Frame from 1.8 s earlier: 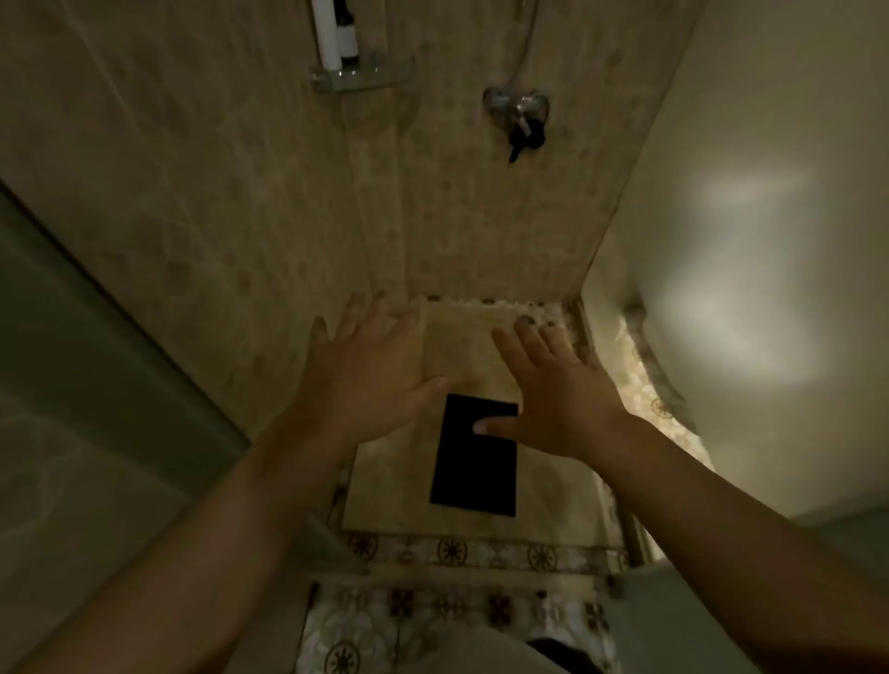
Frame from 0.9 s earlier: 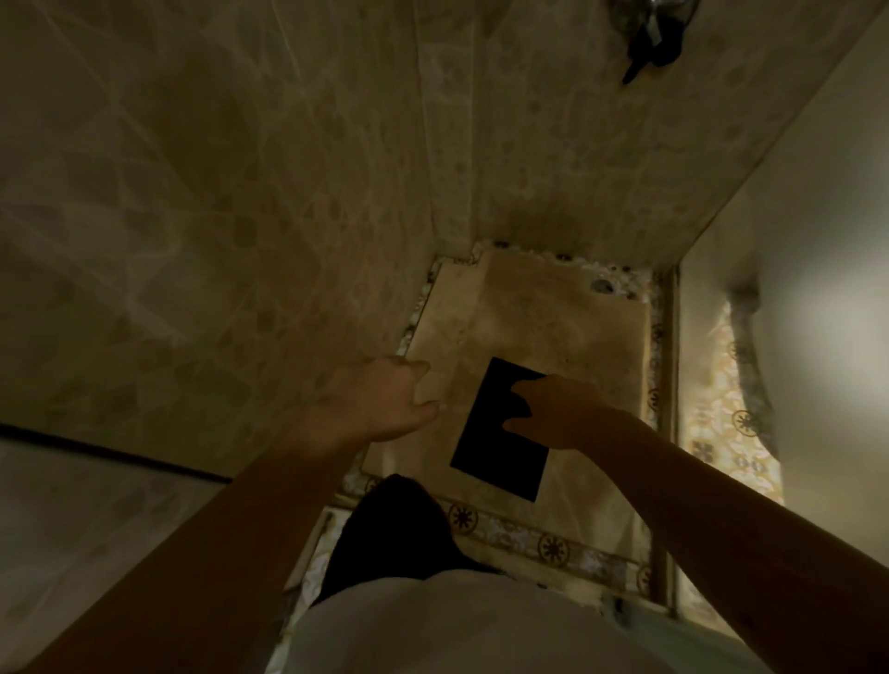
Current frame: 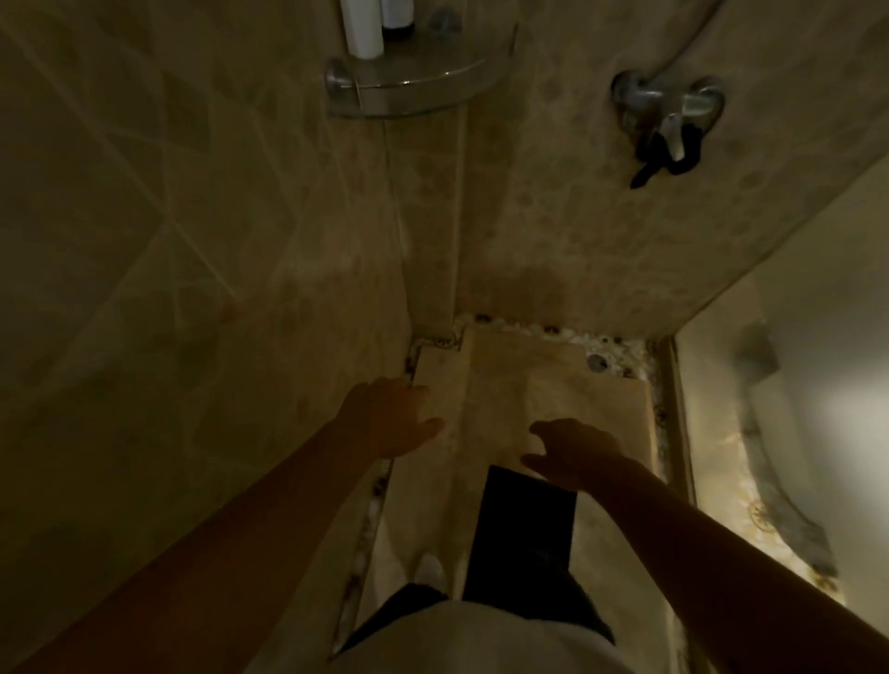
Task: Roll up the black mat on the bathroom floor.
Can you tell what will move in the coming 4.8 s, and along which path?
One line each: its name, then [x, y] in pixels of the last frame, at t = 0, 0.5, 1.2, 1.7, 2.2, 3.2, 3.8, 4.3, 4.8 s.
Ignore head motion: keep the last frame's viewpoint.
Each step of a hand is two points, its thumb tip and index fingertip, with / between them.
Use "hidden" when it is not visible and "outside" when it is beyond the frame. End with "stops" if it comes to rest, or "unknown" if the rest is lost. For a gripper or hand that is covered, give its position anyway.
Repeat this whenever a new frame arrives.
left hand: [443, 419]/[422, 394] [478, 301]/[465, 283] [604, 230]/[607, 222] [680, 240]/[704, 237] [758, 313]/[792, 325] [752, 424]/[755, 483] [666, 424]/[666, 474] [569, 476]/[570, 519] [556, 486]/[554, 506]
right hand: [519, 455]/[529, 424] [525, 339]/[539, 334] [607, 277]/[628, 284] [657, 303]/[672, 327] [726, 369]/[736, 401] [670, 416]/[642, 443] [598, 412]/[576, 441] [544, 467]/[526, 498] [519, 473]/[513, 492]

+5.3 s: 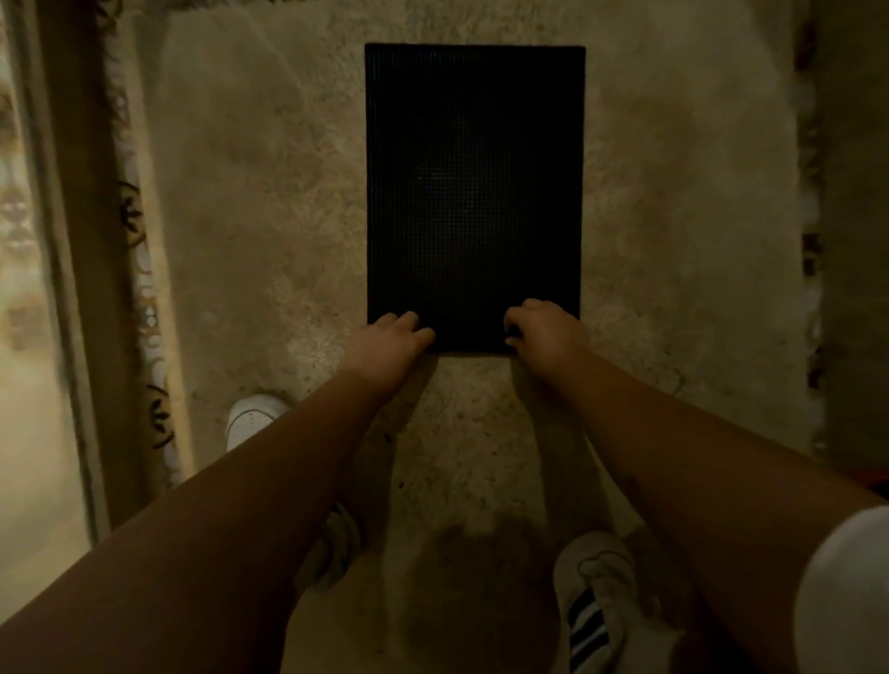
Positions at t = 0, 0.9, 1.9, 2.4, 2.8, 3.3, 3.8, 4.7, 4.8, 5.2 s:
black rubber mat: [475, 199] [474, 198] [473, 189] [474, 185] [475, 182] [474, 180] [469, 207] [470, 196] [469, 196] [463, 226]
left hand: [408, 352]/[424, 334] [410, 348]/[425, 323] [410, 325]/[428, 291] [442, 331]/[429, 269] [455, 329]/[440, 273] [431, 298]/[436, 287] [430, 319]/[433, 304] [448, 326]/[439, 264] [433, 309]/[438, 261] [437, 332]/[444, 291]
right hand: [511, 339]/[511, 333] [521, 357]/[513, 336] [509, 313]/[516, 304] [510, 317]/[523, 298] [495, 339]/[519, 269] [533, 304]/[518, 257] [522, 321]/[523, 289] [526, 307]/[522, 263] [533, 298]/[526, 271] [519, 318]/[524, 303]

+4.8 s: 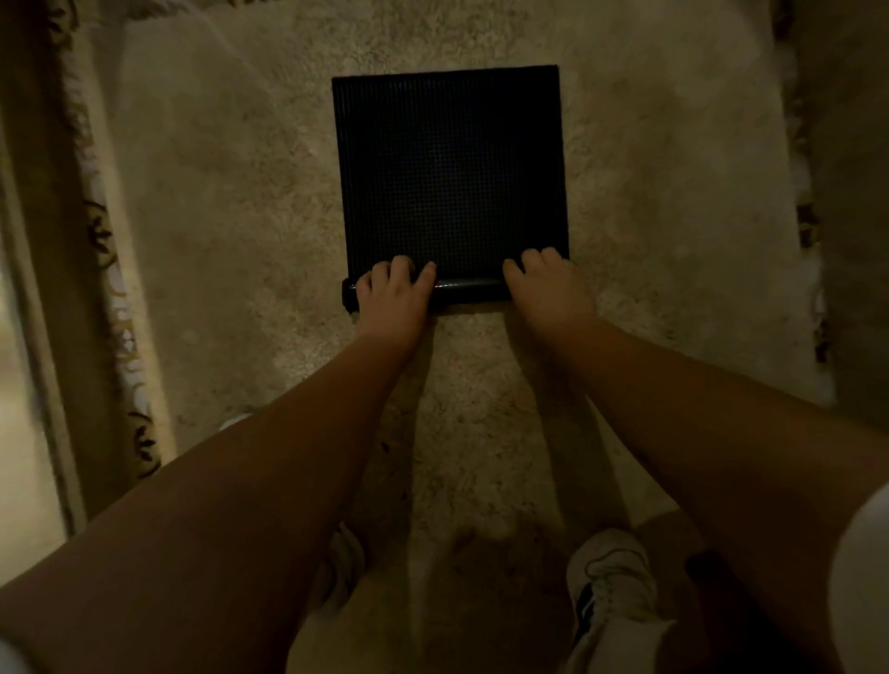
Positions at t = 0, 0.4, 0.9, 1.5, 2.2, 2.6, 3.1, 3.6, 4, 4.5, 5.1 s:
black rubber mat: [451, 190] [448, 222] [448, 216] [451, 233] [452, 225] [443, 263] [446, 263] [447, 259] [451, 266] [448, 277] [449, 283]
left hand: [423, 310]/[424, 259] [428, 334]/[433, 290] [463, 310]/[454, 273] [451, 329]/[439, 295] [443, 312]/[434, 274] [454, 333]/[440, 308] [452, 322]/[450, 278] [450, 327]/[439, 280] [445, 318]/[437, 288] [461, 335]/[437, 285] [453, 314]/[433, 278]
right hand: [527, 291]/[517, 263] [513, 312]/[517, 296] [508, 303]/[508, 280] [491, 316]/[491, 298] [499, 302]/[500, 282] [507, 319]/[504, 293] [498, 314]/[496, 280] [494, 312]/[497, 273] [492, 314]/[494, 276] [494, 322]/[495, 275] [485, 316]/[502, 268]

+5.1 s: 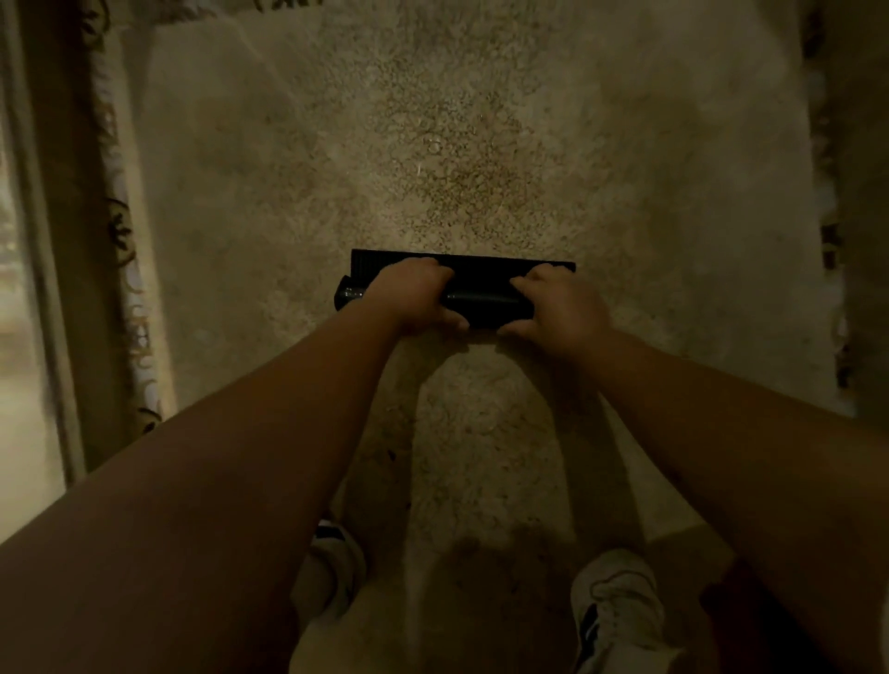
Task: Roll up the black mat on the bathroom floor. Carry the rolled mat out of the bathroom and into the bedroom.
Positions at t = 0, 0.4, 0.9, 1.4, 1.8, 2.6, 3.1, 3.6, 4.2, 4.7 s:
black rubber mat: [463, 292] [465, 281] [463, 262] [471, 235] [470, 236] [400, 103] hidden hidden hidden hidden
left hand: [465, 323]/[446, 286] [458, 306]/[453, 258] [431, 285]/[418, 230] [406, 259]/[402, 199] [381, 257]/[375, 209] [211, 116]/[202, 67] unknown
right hand: [498, 326]/[517, 279] [497, 325]/[527, 262] [518, 302]/[530, 237] [543, 272]/[548, 215] [540, 274]/[546, 243] [561, 123]/[567, 73] unknown

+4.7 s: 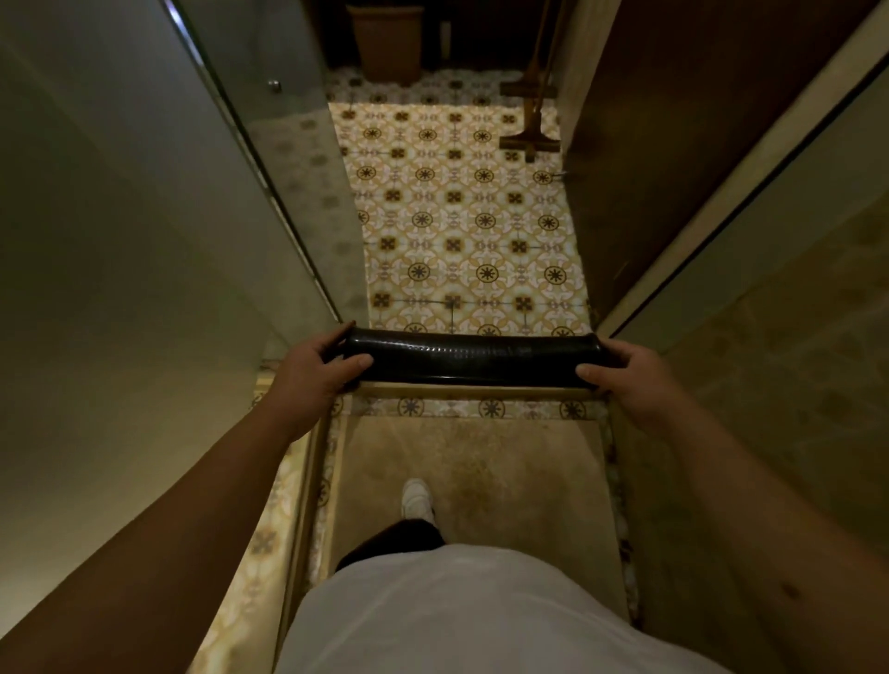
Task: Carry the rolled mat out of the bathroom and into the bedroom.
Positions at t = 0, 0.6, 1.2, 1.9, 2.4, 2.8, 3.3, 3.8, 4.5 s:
black rubber mat: [472, 359] [470, 231] [498, 129] [459, 43] outside outside outside outside outside
left hand: [368, 358]/[354, 320] [385, 223]/[374, 200] [425, 124]/[414, 110] [400, 41]/[390, 34] outside outside outside outside outside
right hand: [574, 373]/[578, 341] [554, 241]/[556, 217] [570, 132]/[569, 119] [516, 40]/[517, 33] outside outside outside outside outside

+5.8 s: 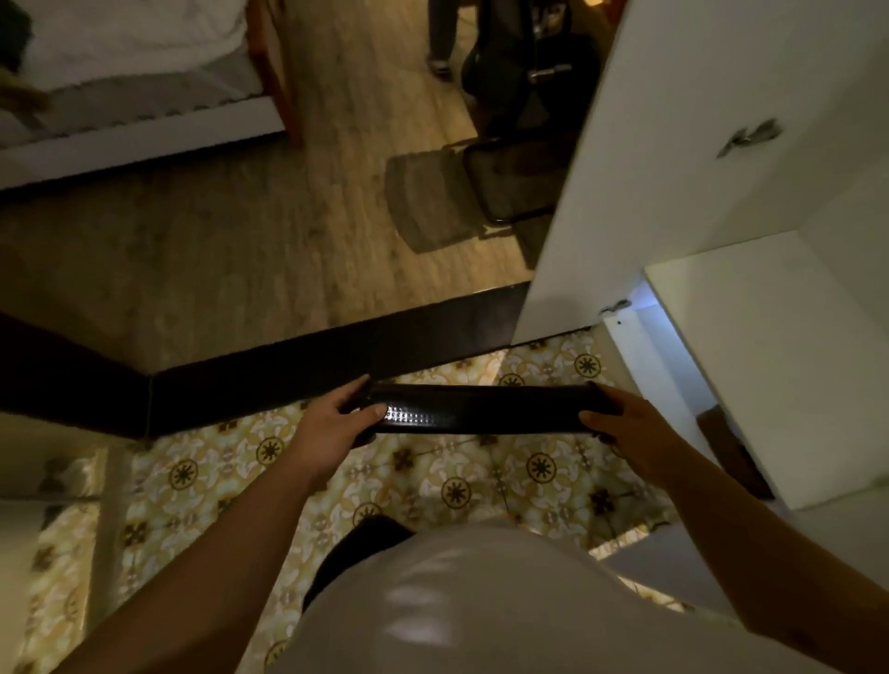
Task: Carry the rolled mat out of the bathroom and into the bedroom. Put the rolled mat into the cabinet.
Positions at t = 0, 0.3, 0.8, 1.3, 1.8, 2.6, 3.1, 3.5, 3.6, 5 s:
black rubber mat: [483, 409] [550, 363] [631, 331] [674, 342] [741, 346] [719, 324] [650, 375] [644, 384] [649, 381] [651, 377]
left hand: [383, 406]/[371, 373] [463, 327]/[459, 300] [580, 257]/[601, 240] [634, 268]/[657, 253] [686, 270]/[714, 257] [684, 261]/[688, 258] [627, 328]/[631, 324] [628, 344]/[638, 338] [633, 342]/[644, 336] [625, 352]/[638, 340]
right hand: [577, 414]/[581, 385] [640, 397]/[649, 376] [690, 418]/[707, 404] [722, 439]/[750, 425] [797, 442]/[827, 425] [764, 384]/[781, 395] [674, 418]/[688, 420] [658, 423]/[671, 426] [660, 421]/[676, 422] [651, 391]/[666, 409]

